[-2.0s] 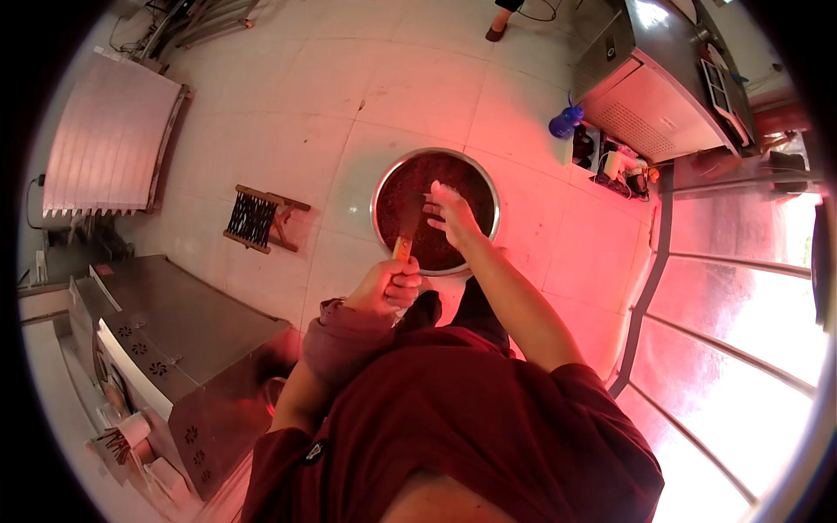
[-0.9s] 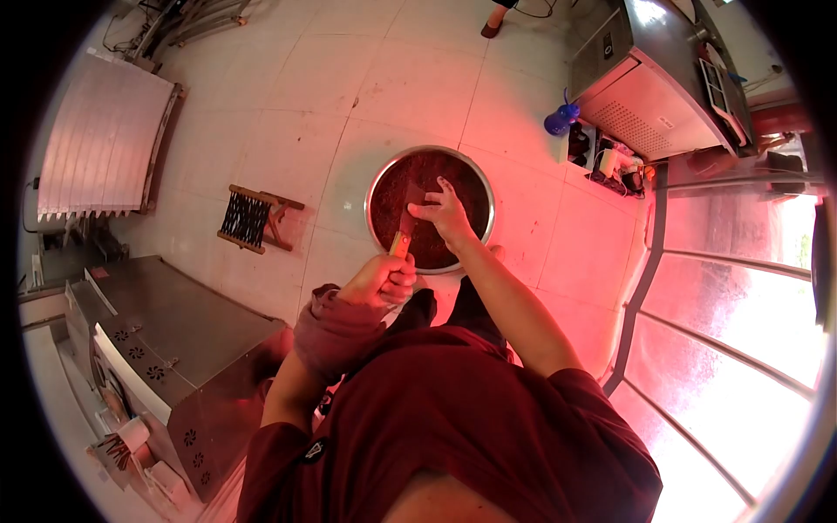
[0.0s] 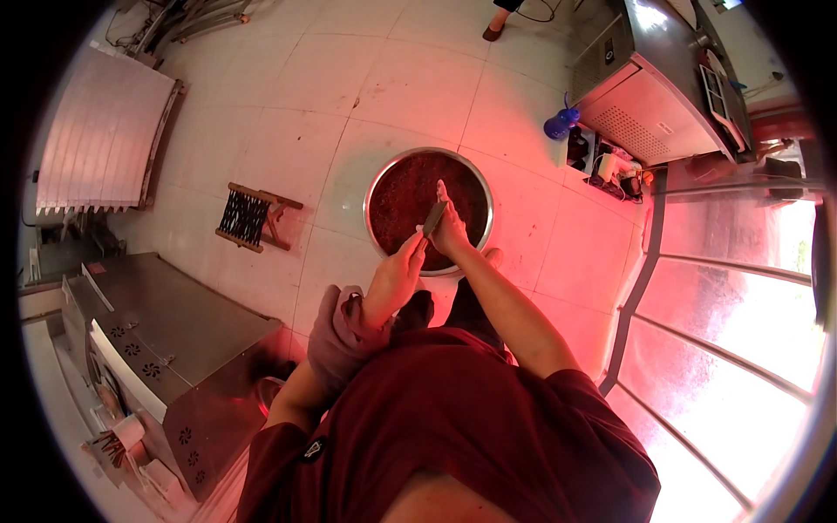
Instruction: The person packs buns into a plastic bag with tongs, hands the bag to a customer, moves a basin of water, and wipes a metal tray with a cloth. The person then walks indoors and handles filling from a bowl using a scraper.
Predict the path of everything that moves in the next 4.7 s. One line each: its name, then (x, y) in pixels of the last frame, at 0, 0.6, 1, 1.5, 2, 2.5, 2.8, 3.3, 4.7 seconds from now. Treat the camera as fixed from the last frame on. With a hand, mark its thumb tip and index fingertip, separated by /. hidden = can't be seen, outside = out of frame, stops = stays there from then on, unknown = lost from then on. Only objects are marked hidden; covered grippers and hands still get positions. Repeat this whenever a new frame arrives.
metal scraper with wooden handle: (428, 230) (416, 215) (404, 231) (434, 247) (441, 252) (444, 252) (448, 250) (428, 231) (398, 237)
left hand: (421, 251)/(420, 234) (415, 234)/(412, 217) (399, 256)/(400, 233) (422, 275)/(423, 252) (424, 279)/(429, 256) (431, 278)/(433, 257) (433, 274)/(436, 254) (416, 256)/(419, 235) (383, 255)/(388, 251)
right hand: (419, 231)/(444, 181) (436, 245)/(442, 197) (440, 227)/(433, 192) (479, 189)/(424, 189) (483, 192)/(418, 185) unknown

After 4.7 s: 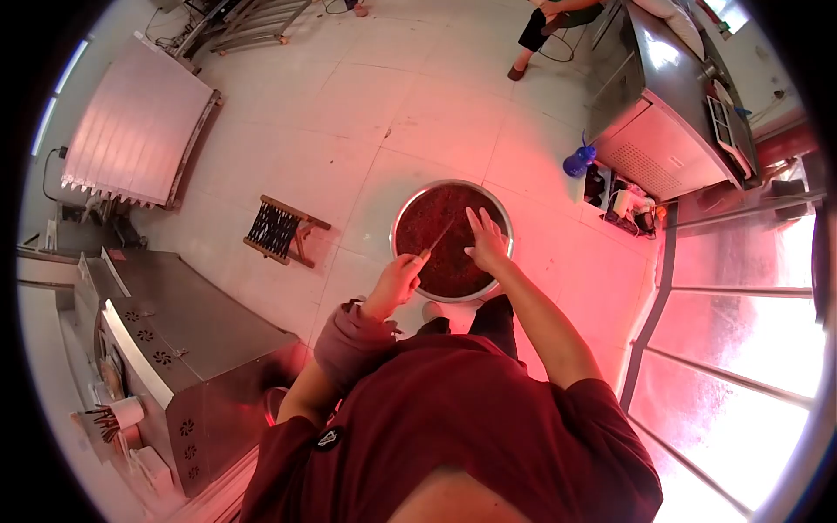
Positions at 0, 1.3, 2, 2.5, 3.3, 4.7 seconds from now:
metal scraper with wooden handle: (432, 246) (431, 247) (454, 264) (462, 244) (464, 245) (477, 243)
left hand: (418, 260)/(422, 259) (417, 250)/(437, 260) (447, 285)/(436, 281) (462, 259)/(449, 261) (462, 260)/(447, 265) (470, 266)/(462, 259)
right hand: (469, 251)/(467, 211) (464, 258)/(440, 227) (518, 218)/(464, 214) (522, 220)/(474, 216) (495, 245)/(480, 222) (507, 220)/(461, 228)

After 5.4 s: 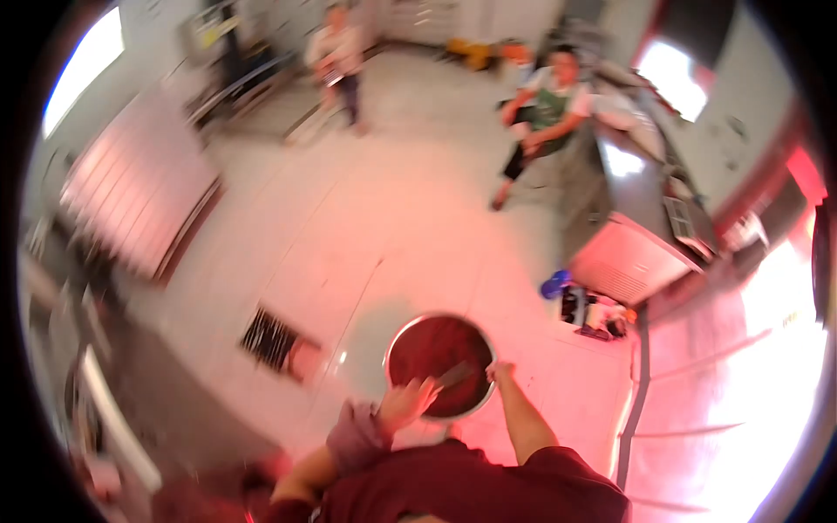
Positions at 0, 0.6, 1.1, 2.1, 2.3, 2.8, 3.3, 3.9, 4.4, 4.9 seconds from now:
metal scraper with wooden handle: (443, 380) (456, 365) (461, 349) (459, 341) (462, 350) (478, 341) (485, 351) (480, 343) (465, 353) (480, 356)
left hand: (436, 395)/(428, 387) (443, 376)/(435, 367) (448, 355)/(443, 349) (442, 355)/(439, 340) (453, 353)/(445, 354) (461, 343)/(454, 353) (470, 347)/(467, 359) (467, 353)/(460, 363) (455, 358)/(445, 374) (475, 361)/(460, 378)
right hand: (491, 361)/(492, 366) (462, 356)/(462, 373) (464, 350)/(464, 356) (464, 348)/(463, 357) (472, 357)/(471, 363) (477, 336)/(472, 350) (485, 357)/(483, 360) (483, 342)/(476, 352) (480, 344)/(471, 357) (482, 354)/(476, 360)

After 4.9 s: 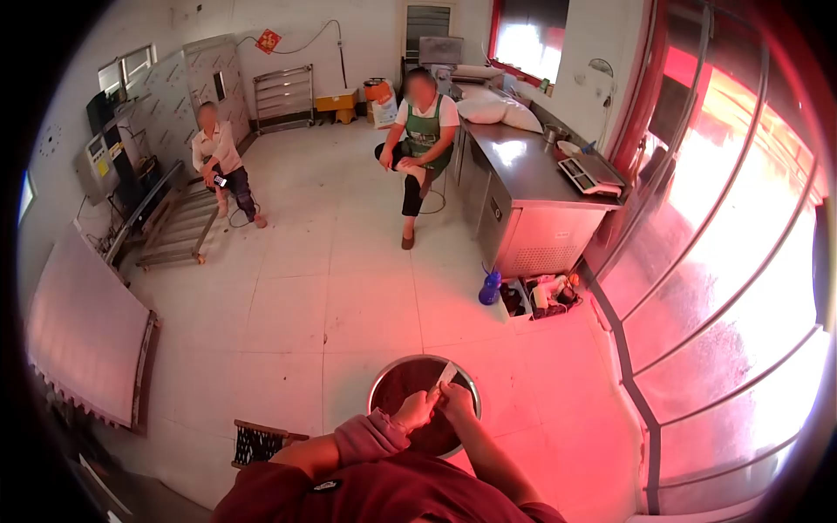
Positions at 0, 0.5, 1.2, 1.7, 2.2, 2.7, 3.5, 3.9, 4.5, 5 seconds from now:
metal scraper with wooden handle: (441, 384) (433, 393) (437, 400) (427, 406) (434, 412) (423, 409) (408, 400) (416, 403) (421, 398) (428, 403)
left hand: (438, 390)/(433, 410) (432, 396)/(424, 417) (439, 404)/(425, 425) (432, 413)/(420, 422) (436, 423)/(429, 422) (425, 416)/(419, 428) (403, 410)/(395, 405) (418, 415)/(405, 405) (414, 414)/(402, 403) (418, 416)/(416, 419)
right hand: (443, 381)/(441, 388) (458, 367)/(450, 384) (452, 373)/(447, 394) (423, 377)/(433, 365) (435, 371)/(439, 364) (428, 377)/(432, 365) (457, 357)/(464, 352) (417, 369)/(426, 351) (434, 358)/(444, 345) (479, 357)/(444, 345)

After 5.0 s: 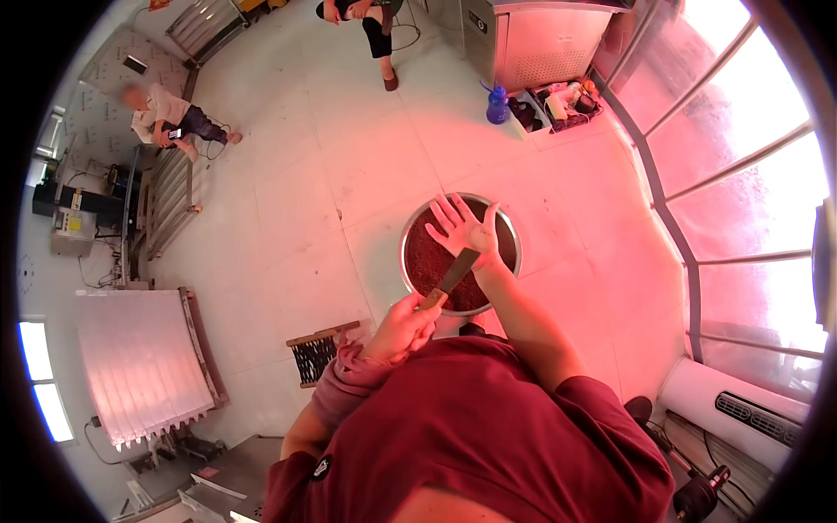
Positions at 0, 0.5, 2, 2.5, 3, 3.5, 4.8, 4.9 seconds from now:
metal scraper with wooden handle: (446, 285) (455, 276) (445, 269) (440, 274) (426, 271) (430, 275) (437, 250) (434, 245)
left hand: (436, 308)/(437, 309) (446, 296)/(445, 303) (437, 285)/(439, 294) (433, 288)/(434, 299) (420, 284)/(421, 300) (424, 291)/(426, 301) (428, 269)/(431, 279) (427, 264)/(429, 274)
right hand: (500, 201)/(452, 194) (490, 203)/(440, 194) (492, 214)/(439, 205) (470, 207)/(417, 203) (460, 218)/(405, 214) (471, 204)/(420, 200) (480, 228)/(453, 204) (482, 233)/(453, 209)

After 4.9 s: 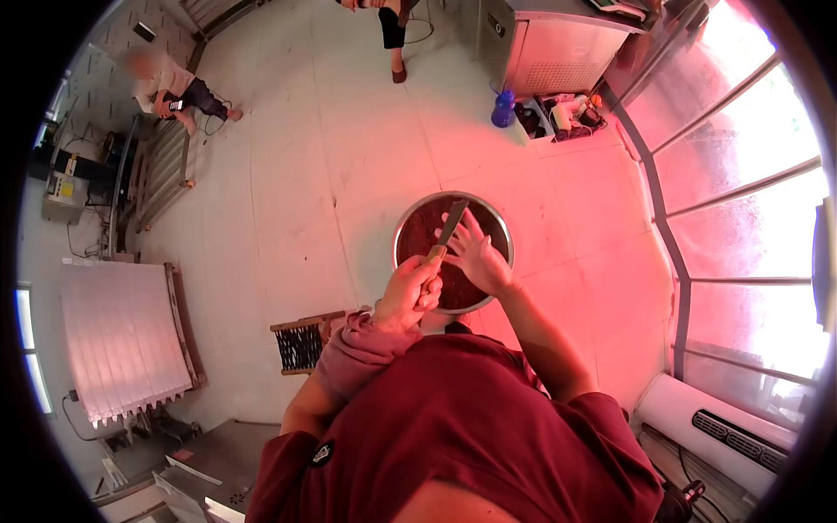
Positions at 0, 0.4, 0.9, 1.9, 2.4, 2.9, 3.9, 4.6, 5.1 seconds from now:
metal scraper with wooden handle: (443, 241) (462, 251) (458, 255) (462, 280) (459, 265) (466, 270) (459, 269) stops
left hand: (435, 259)/(436, 269) (451, 267)/(450, 274) (448, 271)/(446, 279) (453, 299)/(447, 302) (445, 286)/(442, 292) (451, 290)/(454, 293) (444, 290)/(446, 295) stops
right hand: (493, 233)/(463, 206) (503, 220)/(474, 199) (463, 253)/(476, 199) (507, 205)/(457, 197) (507, 212)/(441, 201) (514, 221)/(446, 203) (510, 227)/(446, 206) (510, 219)/(446, 201) (504, 225)/(440, 207)

